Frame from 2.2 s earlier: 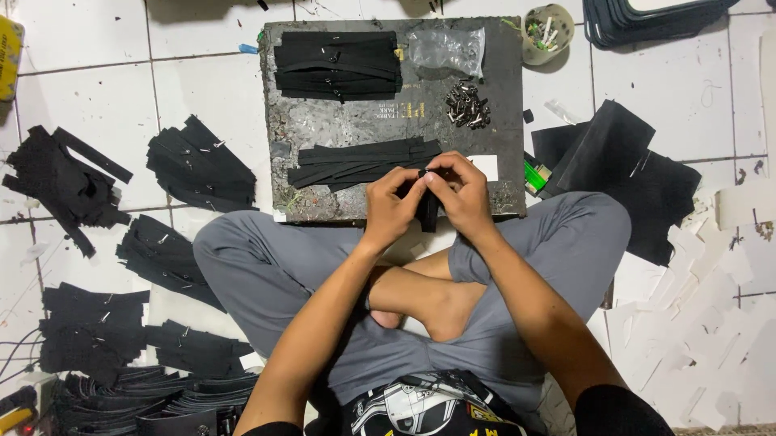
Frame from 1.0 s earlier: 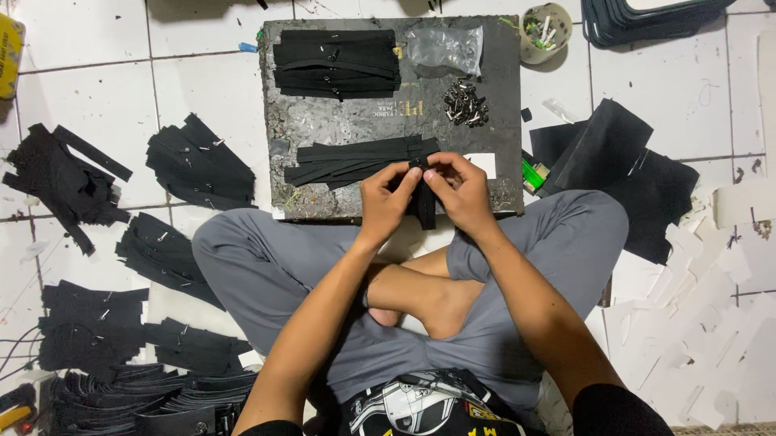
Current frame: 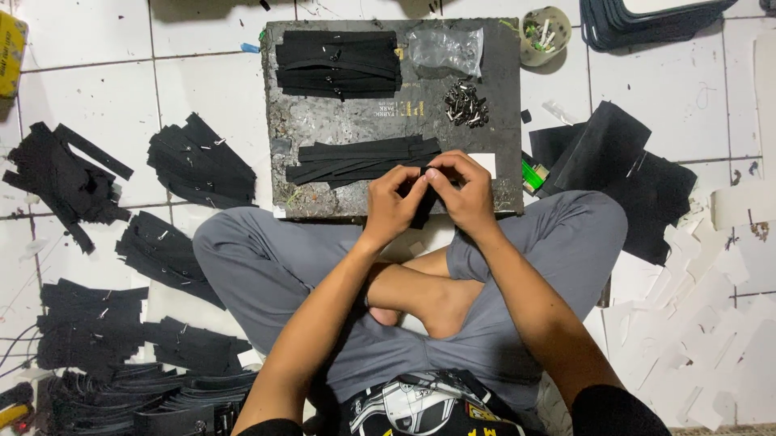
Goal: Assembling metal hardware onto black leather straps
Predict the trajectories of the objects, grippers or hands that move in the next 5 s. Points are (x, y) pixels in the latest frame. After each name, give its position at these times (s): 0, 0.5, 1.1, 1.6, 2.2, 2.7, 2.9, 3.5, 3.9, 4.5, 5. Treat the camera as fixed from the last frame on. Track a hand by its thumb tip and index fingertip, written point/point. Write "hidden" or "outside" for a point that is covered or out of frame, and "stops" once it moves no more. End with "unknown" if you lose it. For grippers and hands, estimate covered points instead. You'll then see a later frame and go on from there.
black zipper strip: (424, 202) (425, 202) (423, 192) (410, 185) (413, 186) (409, 177) (411, 174) (394, 166) (342, 103) (330, 81) hidden
left hand: (425, 177)/(425, 180) (425, 174)/(427, 176) (415, 171)/(418, 160) (395, 165)/(398, 165) (401, 169)/(400, 176) (381, 159)/(383, 167) (391, 162)/(390, 167) (363, 154)/(364, 160) (291, 95)/(288, 100) (323, 132)/(316, 113) (374, 163)/(374, 154)
right hand: (430, 170)/(430, 167) (431, 171)/(432, 167) (434, 172)/(434, 167) (419, 191)/(420, 188) (425, 184)/(422, 184) (429, 184)/(422, 179) (424, 185)/(419, 182) (422, 181)/(419, 170) (394, 106)/(389, 89) (427, 167)/(425, 156) (447, 164)/(442, 159)

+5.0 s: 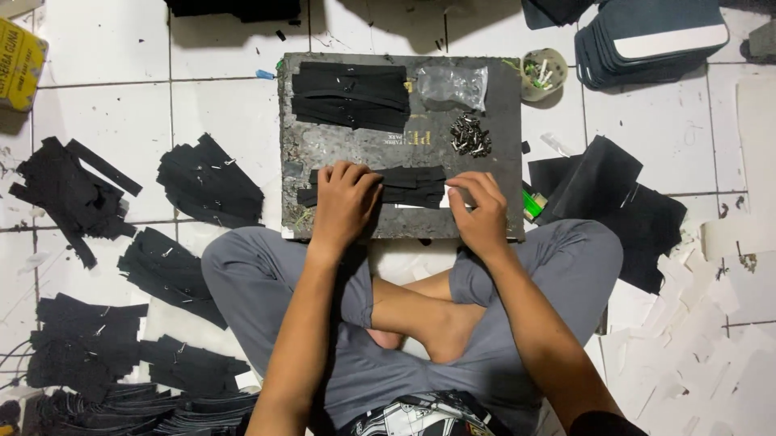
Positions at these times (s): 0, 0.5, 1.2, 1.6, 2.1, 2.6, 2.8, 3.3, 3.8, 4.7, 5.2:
black zipper strip: (394, 194) (428, 210) (423, 219) (426, 223) stops
small metal zipper slider: hidden hidden hidden hidden hidden hidden hidden hidden (474, 157) (464, 191) (452, 193)
left hand: (382, 188)/(381, 179) (415, 204)/(418, 196) (410, 193)/(407, 184) (426, 209)/(425, 206) (420, 206)/(423, 209) (422, 201)/(424, 198) (429, 206)/(428, 199) (429, 208)/(428, 206) (428, 208)/(429, 208) (424, 204)/(425, 203) (423, 203)/(424, 200)
right hand: (452, 190)/(447, 186) (472, 183)/(436, 180) (422, 224)/(437, 175) (436, 204)/(435, 194) (432, 208)/(433, 203) (438, 201)/(437, 195) (436, 200)/(436, 194) (465, 177)/(464, 173) (473, 163)/(478, 155) (480, 182)/(481, 184) (463, 193)/(462, 182)

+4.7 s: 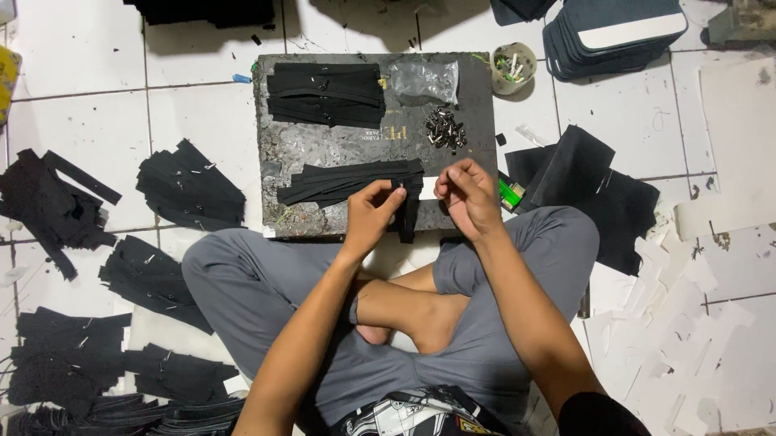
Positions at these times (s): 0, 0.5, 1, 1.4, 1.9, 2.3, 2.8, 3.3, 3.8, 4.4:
small metal zipper slider: (439, 179) (427, 182) (424, 183) (416, 189) (415, 192) (415, 194) (416, 191) (415, 191) (412, 189) (409, 189)
right hand: (453, 170)/(455, 172) (438, 182)/(437, 171) (431, 182)/(426, 178) (420, 193)/(419, 185) (420, 195)/(419, 188) (420, 197)/(418, 190) (422, 191)/(418, 187) (420, 192)/(419, 187) (418, 192)/(416, 185) (419, 191)/(411, 188)

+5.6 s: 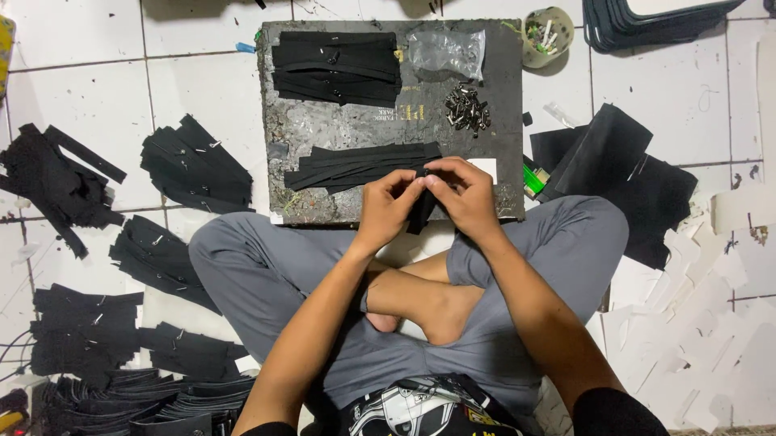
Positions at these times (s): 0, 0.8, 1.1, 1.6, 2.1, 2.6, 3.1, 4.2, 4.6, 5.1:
left hand: (420, 184)/(423, 183) (423, 186)/(425, 188) (423, 187)/(426, 189) (417, 182)/(420, 184) (422, 185)/(423, 188) (420, 183)/(423, 186) (419, 184)/(423, 185) (422, 186)/(421, 188) (416, 183)/(419, 181) (401, 167)/(401, 164)
right hand: (427, 179)/(426, 169) (430, 181)/(428, 179) (428, 181)/(427, 179) (426, 180)/(424, 172) (427, 179)/(428, 176) (426, 179)/(428, 174) (427, 178)/(427, 176) (428, 183)/(430, 177) (429, 198)/(430, 196) (426, 190)/(420, 188)

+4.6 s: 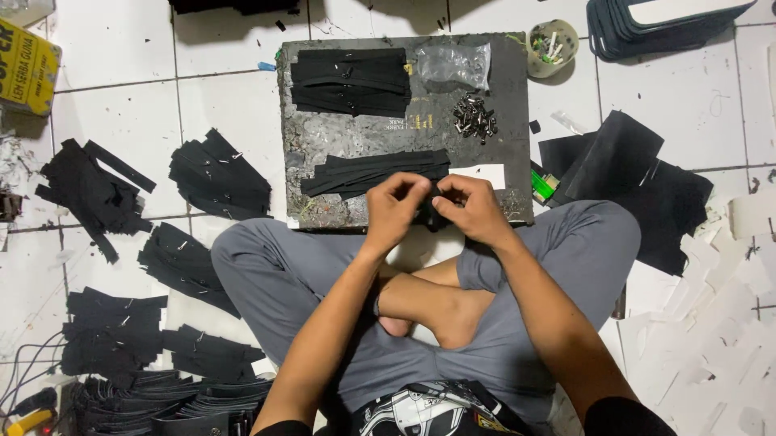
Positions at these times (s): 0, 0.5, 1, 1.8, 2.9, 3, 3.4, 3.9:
black zipper strip: (429, 208) (425, 195) (422, 191) (397, 162) (356, 103) hidden hidden hidden
left hand: (424, 187)/(427, 185) (409, 172)/(409, 169) (403, 176)/(405, 193) (345, 150)/(344, 156) (390, 179)/(386, 168) (391, 179)/(388, 168) (387, 179)/(388, 174) (368, 174)/(370, 172)
right hand: (437, 202)/(438, 200) (434, 194)/(428, 192) (432, 203)/(429, 202) (449, 164)/(450, 143) (473, 181)/(469, 179) (470, 179)/(466, 177) (472, 180)/(469, 175) (502, 171)/(488, 162)

